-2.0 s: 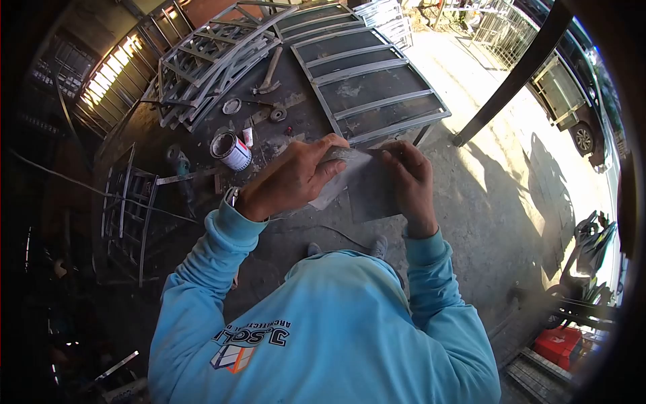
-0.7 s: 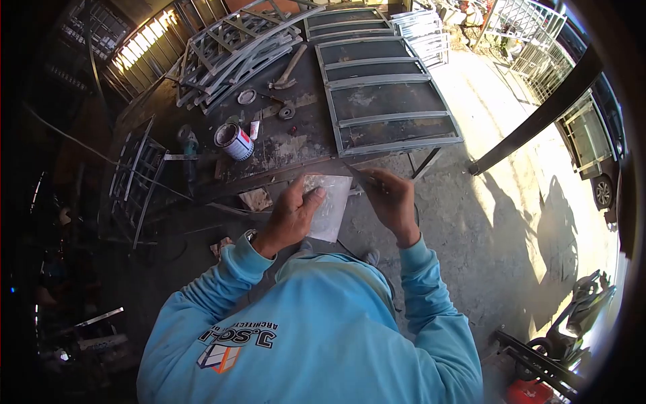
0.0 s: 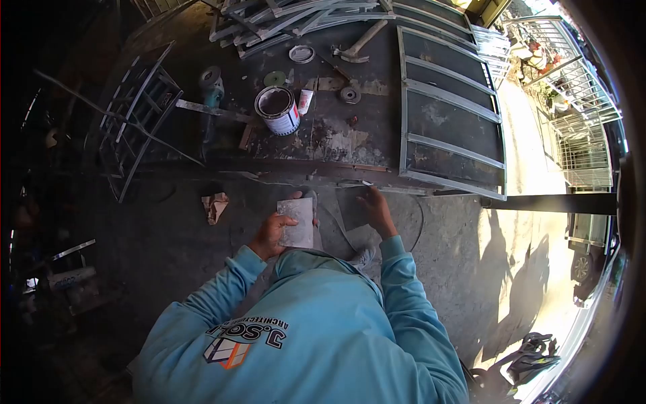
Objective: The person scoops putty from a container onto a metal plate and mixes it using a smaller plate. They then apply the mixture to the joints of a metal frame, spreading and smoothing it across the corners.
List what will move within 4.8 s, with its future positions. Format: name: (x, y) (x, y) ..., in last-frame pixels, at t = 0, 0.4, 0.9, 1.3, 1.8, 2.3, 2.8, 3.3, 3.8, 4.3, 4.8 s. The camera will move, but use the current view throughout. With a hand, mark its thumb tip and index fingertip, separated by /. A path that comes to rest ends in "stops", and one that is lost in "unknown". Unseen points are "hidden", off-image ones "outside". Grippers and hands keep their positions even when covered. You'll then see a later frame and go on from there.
square metal mixing plate: (297, 222) (265, 188) (272, 175) (285, 179) (282, 219) (245, 177) (233, 166) (236, 186) (236, 169) (235, 147) (229, 119)
thin metal spreader plate: (353, 207) (348, 188) (366, 161) (331, 180) (348, 171) (328, 150) stops
L-shaped steel try square: (217, 112) (217, 112) (217, 112) (217, 112) (217, 112) (217, 112) (217, 112) (194, 94) (328, 71) (326, 71) (288, 85)
left hand: (292, 222)/(303, 198) (259, 182)/(278, 174) (269, 167)/(286, 164) (284, 157)/(297, 158) (280, 208)/(285, 200) (243, 178)/(250, 177) (228, 172)/(236, 175) (229, 191)/(233, 191) (233, 170)/(237, 165) (230, 147)/(233, 150) (222, 118)/(226, 120)
right hand: (357, 197)/(360, 189) (349, 179)/(356, 174) (376, 154)/(382, 156) (332, 184)/(335, 176) (360, 161)/(365, 158) (346, 127)/(352, 124) (215, 106)/(213, 90) (216, 105)/(209, 89) (282, 83)/(281, 83) (283, 90)/(286, 90) (313, 78)/(301, 76)

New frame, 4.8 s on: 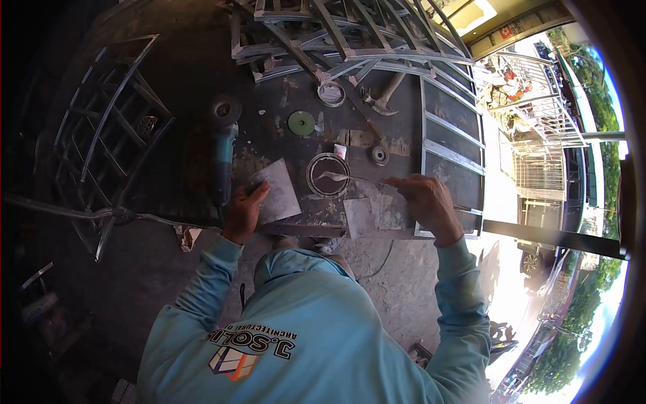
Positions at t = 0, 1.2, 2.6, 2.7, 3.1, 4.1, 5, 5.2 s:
square metal mixing plate: (275, 192) (329, 165) (213, 201) (220, 223) (242, 237) (323, 267) (317, 275) (312, 258)
L-shaped steel try square: (371, 181) (375, 175) (262, 137) (217, 146) (238, 153) stops
small white and red hardener tube: (340, 151) (340, 151) (340, 151) (340, 151) (340, 151) hidden (400, 166) (376, 142)
left hand: (266, 191)/(268, 190) (311, 145)/(332, 143) (188, 202)/(195, 187) (196, 223)/(201, 207) (227, 239)/(232, 223) (314, 267)/(314, 257) (309, 276)/(309, 266) (304, 265)/(308, 258)
right hand: (407, 188)/(393, 180) (407, 197)/(396, 184) (267, 165)/(265, 162) (231, 153)/(236, 146) (290, 152)/(296, 153) (416, 150)/(406, 159) (400, 156)/(396, 160) (366, 146)/(369, 141)

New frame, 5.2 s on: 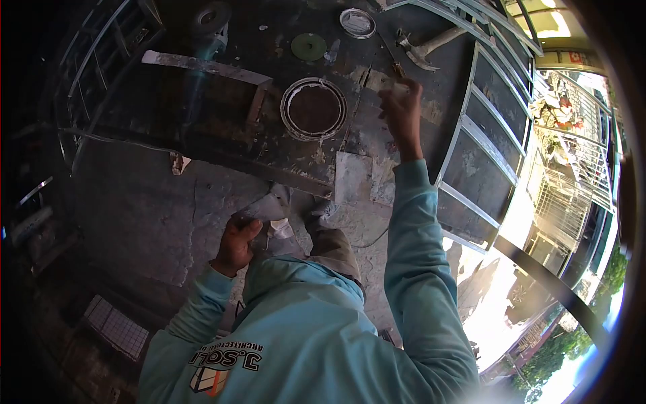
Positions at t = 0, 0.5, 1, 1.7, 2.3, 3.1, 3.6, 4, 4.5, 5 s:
square metal mixing plate: (270, 214) (279, 178) (294, 182) (303, 182) (307, 179) (343, 182) (395, 238) (456, 303) (434, 296) (431, 299)
thin metal spreader plate: (353, 177) (350, 171) (364, 179) (381, 183) (405, 152) (409, 179) (409, 254) (441, 305) (460, 319) (451, 323)
small white and red hardener tube: (400, 89) (336, 73) stops
left hand: (256, 221)/(265, 214) (271, 169)/(282, 164) (293, 171)/(306, 170) (300, 171)/(310, 175) (308, 168)/(320, 169) (338, 148)/(356, 163) (401, 202)/(412, 217) (444, 310)/(468, 287) (423, 311)/(438, 286) (442, 286)/(450, 279)
right hand: (385, 90)/(392, 85) (349, 173)/(373, 162) (389, 196)/(372, 176) (386, 197)/(390, 191) (411, 161)/(406, 149) (417, 194)/(417, 173) (419, 278)/(423, 264) (460, 303)/(461, 285) (478, 316)/(476, 303) (429, 345)/(435, 346)

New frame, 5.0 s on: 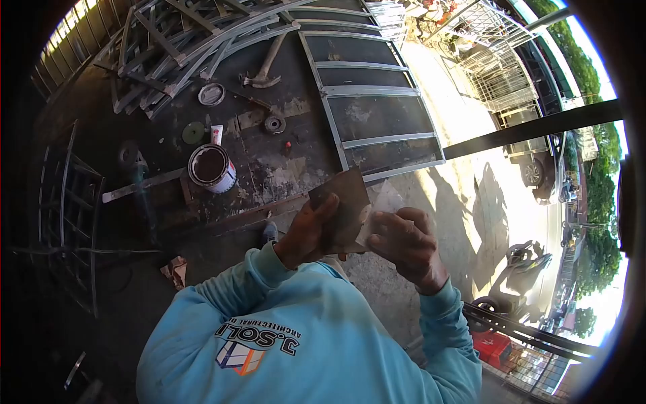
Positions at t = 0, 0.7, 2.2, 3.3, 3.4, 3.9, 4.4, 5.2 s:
square metal mixing plate: (342, 210) (331, 174) (346, 176) (350, 190) (349, 189) (354, 197) (348, 171) (351, 199)
thin metal spreader plate: (378, 214) (354, 173) (361, 176) (385, 198) (385, 198) (405, 235) (406, 217) (409, 225)
left hand: (330, 193)/(350, 187) (322, 186)/(331, 172) (333, 182)/(348, 174) (335, 157)/(358, 155) (336, 156)/(360, 155) (335, 163)/(351, 168) (329, 173)/(334, 162) (326, 167)/(351, 171)
right hand: (385, 247)/(371, 238) (368, 200)/(365, 179) (370, 196)/(367, 183) (386, 221)/(389, 207) (383, 224)/(385, 211) (423, 221)/(425, 205) (423, 206)/(418, 199) (408, 257)/(421, 238)

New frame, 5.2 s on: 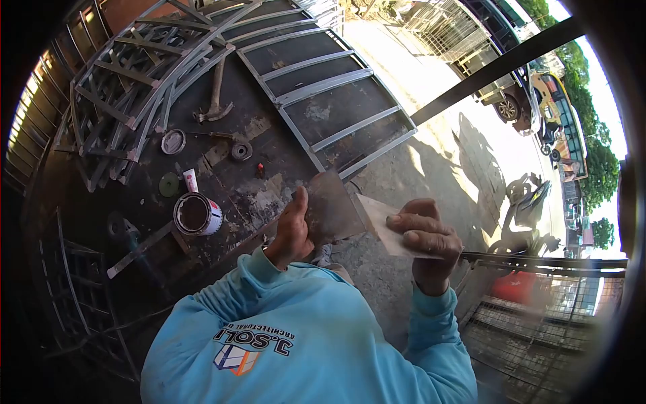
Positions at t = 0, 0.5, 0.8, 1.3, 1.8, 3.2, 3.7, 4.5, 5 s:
square metal mixing plate: (332, 207) (330, 210) (325, 193) (325, 191) (325, 187) (368, 184) (400, 200) (400, 234) (387, 212)
thin metal spreader plate: (389, 226) (367, 217) (392, 196) (380, 192) (339, 194) (382, 195) (433, 189) (428, 222) (401, 204)
left hand: (299, 186)/(324, 180) (329, 206)/(339, 192) (316, 191)/(325, 176) (312, 188)/(325, 178) (319, 204)/(328, 189) (362, 191)/(374, 193) (382, 188)/(399, 181) (387, 223)/(394, 209) (391, 226)/(382, 197)
right hand: (397, 255)/(402, 236) (363, 248)/(360, 230) (386, 216)/(388, 200) (386, 203)/(383, 190) (357, 209)/(349, 195) (394, 206)/(390, 195) (437, 206)/(440, 199) (424, 213)/(411, 202) (405, 193)/(396, 181)

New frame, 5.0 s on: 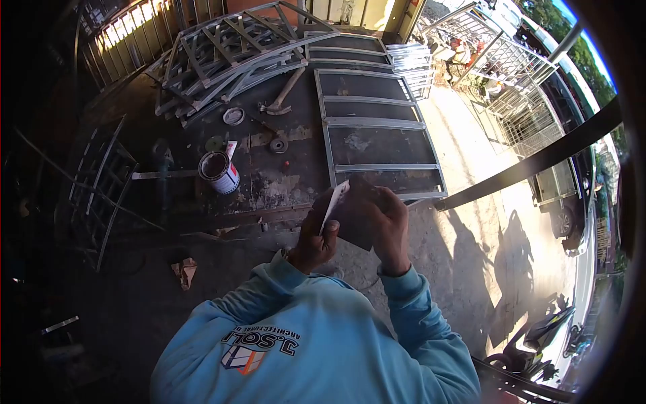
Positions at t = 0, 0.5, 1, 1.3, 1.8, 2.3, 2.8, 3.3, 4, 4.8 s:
square metal mixing plate: (333, 205) (309, 201) (315, 204) (341, 213) (379, 218) (345, 219) (324, 193) (294, 185) (298, 190) (303, 196)
thin metal spreader plate: (359, 214) (326, 185) (352, 225) (395, 224) (403, 214) (398, 228) (342, 194) (336, 217) (334, 217) (337, 233)
left hand: (333, 221)/(334, 190) (290, 186)/(320, 191) (309, 193)/(328, 202) (337, 194)/(350, 204) (375, 206)/(389, 216) (340, 214)/(342, 208) (323, 192)/(329, 184) (294, 181)/(299, 182) unknown
right hand: (365, 203)/(363, 192) (344, 198)/(344, 184) (350, 247)/(341, 231) (409, 216)/(410, 211) (398, 234)/(400, 216) (401, 232)/(402, 222) (349, 207)/(347, 195) (347, 213)/(353, 213) (345, 211)/(347, 217) (339, 226)/(342, 231)

